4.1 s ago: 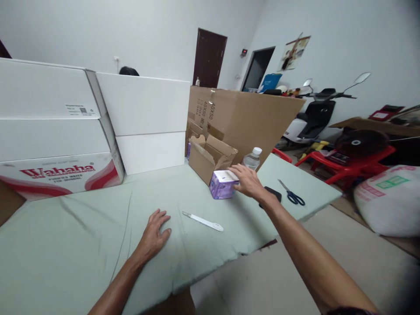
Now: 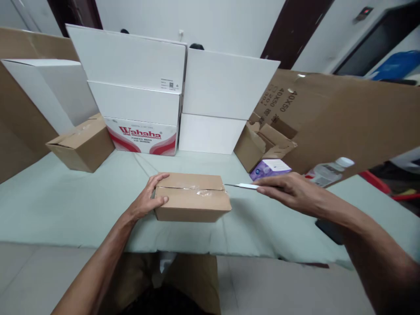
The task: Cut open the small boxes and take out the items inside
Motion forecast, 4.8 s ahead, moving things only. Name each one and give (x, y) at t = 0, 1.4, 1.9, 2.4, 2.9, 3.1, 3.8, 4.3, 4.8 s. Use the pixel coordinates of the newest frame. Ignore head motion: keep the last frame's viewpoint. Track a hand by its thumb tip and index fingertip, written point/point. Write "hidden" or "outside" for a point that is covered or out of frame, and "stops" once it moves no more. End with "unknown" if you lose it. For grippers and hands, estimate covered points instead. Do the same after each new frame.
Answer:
small brown cardboard box: (192, 197) (187, 205) (190, 204) (191, 204) (193, 205) (193, 205) (192, 204) (191, 201) (191, 194)
white utility knife: (246, 186) hidden hidden hidden (257, 236) stops
purple tissue pack: hidden (194, 200) (194, 200) (194, 200) (190, 197) (186, 196) (181, 192) (184, 190) (218, 173)
left hand: (166, 197)/(166, 175) (176, 211)/(193, 209) (166, 208)/(161, 202) (169, 213)/(166, 204) (170, 213)/(171, 204) (170, 212)/(173, 203) (172, 211)/(169, 207) (162, 207)/(164, 209) (157, 195)/(167, 193)
right hand: (260, 189)/(253, 190) (196, 212)/(203, 212) (238, 210)/(235, 209) (218, 204)/(217, 210) (199, 200)/(201, 194) (194, 194)/(200, 192) (183, 192)/(193, 183) (190, 186)/(198, 172) (237, 160)/(233, 162)

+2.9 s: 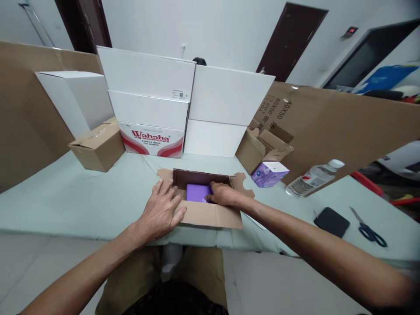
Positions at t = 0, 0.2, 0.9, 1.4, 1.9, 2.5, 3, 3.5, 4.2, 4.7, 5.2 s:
small brown cardboard box: (202, 200) (202, 200) (201, 199) (201, 197) (200, 191) (185, 174) (185, 174) (185, 174) (220, 186) (322, 218) (299, 189)
purple tissue pack: (199, 193) (196, 192) (192, 188) (195, 186) (230, 166) (219, 188) (236, 193) (234, 192) (182, 188) (194, 192) (204, 197)
left hand: (183, 206)/(183, 199) (183, 205)/(184, 198) (185, 205)/(181, 202) (175, 202)/(177, 204) (169, 190)/(178, 190) (202, 212)/(183, 161) (217, 214)/(201, 169) (215, 214)/(192, 166) (167, 206)/(149, 168) (180, 206)/(166, 171) (194, 208)/(178, 177)
right hand: (206, 197)/(208, 192) (203, 191)/(207, 190) (193, 189)/(201, 182) (201, 182)/(206, 171) (245, 157)/(240, 160) (254, 172)/(223, 175) (244, 209)/(245, 194) (241, 213)/(250, 193) (229, 198)/(223, 196) (333, 251)/(333, 252) (307, 207)/(307, 210)

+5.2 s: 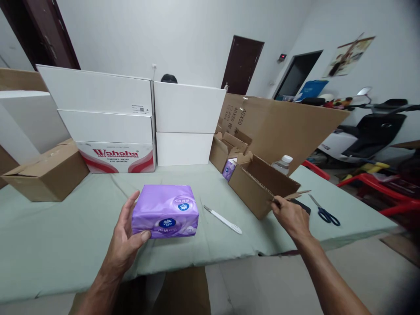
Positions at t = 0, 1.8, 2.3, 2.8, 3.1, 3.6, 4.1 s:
small brown cardboard box: (261, 186) (224, 151) stops
small brown cardboard box: (48, 172) (48, 172) (48, 172) (41, 185) (102, 218) (167, 205) (170, 208)
white utility knife: (224, 220) (224, 220) (224, 220) (224, 220) (224, 220) (220, 217) (206, 190)
purple tissue pack: (165, 211) (240, 171) stops
left hand: (151, 226)/(139, 193) (152, 223)/(152, 213) (51, 181)/outside (28, 202)/outside (67, 250)/(56, 214) (144, 208)/(139, 181) (142, 209)/(148, 186)
right hand: (270, 201)/(271, 204) (231, 177)/(251, 174) (225, 199)/(226, 195) (224, 199)/(226, 197) (224, 199)/(225, 198) (221, 221)/(221, 217) (205, 196)/(204, 195)

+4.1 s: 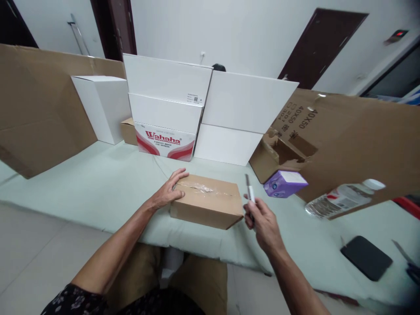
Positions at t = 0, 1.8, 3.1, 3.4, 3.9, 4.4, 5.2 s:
white utility knife: (251, 195) hidden (282, 206) (263, 209) (260, 216) stops
left hand: (183, 194)/(190, 175) (178, 189)/(185, 179) (179, 191)/(182, 180) (179, 189)/(183, 178) (176, 201)/(172, 192) (179, 200)/(174, 188) (173, 202)/(178, 200)

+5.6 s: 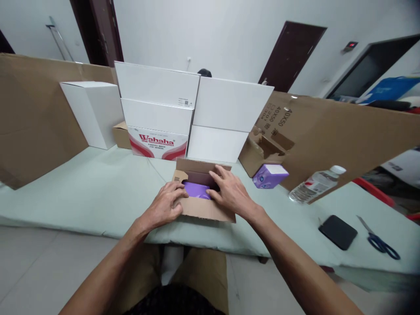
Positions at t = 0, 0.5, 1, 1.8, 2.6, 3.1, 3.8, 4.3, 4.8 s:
small brown cardboard box: (203, 192) (202, 192) (203, 190) (203, 190) (199, 189) (200, 191) (196, 184) (183, 178) (183, 178)
purple tissue pack: (197, 191) (197, 191) (197, 191) (193, 190) (182, 186) (184, 186) (220, 165) (218, 195) (249, 198)
left hand: (177, 205)/(189, 197) (185, 189)/(192, 194) (174, 191)/(173, 179) (184, 197)/(181, 197) (184, 197)/(180, 194) (185, 196)/(179, 193) (179, 178)/(176, 182) (198, 210)/(177, 170) (203, 213)/(192, 183)
right hand: (207, 190)/(207, 175) (209, 190)/(207, 172) (236, 182)/(230, 174) (200, 193)/(208, 193) (187, 185)/(195, 191) (188, 188)/(193, 188) (226, 160)/(228, 159) (247, 183)/(225, 180) (246, 212)/(250, 195)

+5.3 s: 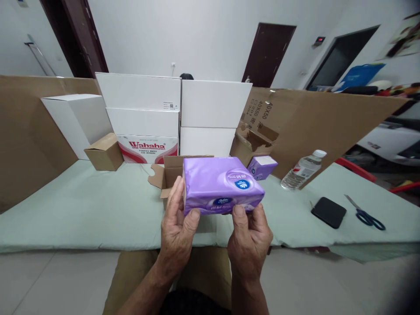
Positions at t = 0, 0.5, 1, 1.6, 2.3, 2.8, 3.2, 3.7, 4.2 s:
small brown cardboard box: (171, 178) (171, 178) (194, 182) (245, 182) (293, 187) (270, 167) (255, 152) (255, 153) (251, 151)
purple tissue pack: (222, 185) (174, 202) (141, 202) (152, 204) (177, 207) (191, 208) (190, 208) (193, 209) (196, 205)
left hand: (194, 208)/(183, 182) (159, 226)/(152, 185) (124, 219)/(122, 191) (141, 216)/(136, 189) (169, 215)/(161, 190) (183, 213)/(175, 190) (181, 210)/(174, 192) (185, 210)/(177, 193) (187, 208)/(177, 189)
right hand: (235, 204)/(239, 189) (200, 232)/(207, 204) (223, 198)/(218, 184) (276, 202)/(271, 199) (307, 204)/(305, 202) (277, 177)/(274, 177) (257, 158)/(259, 160) (259, 154)/(261, 158) (250, 158)/(255, 152)

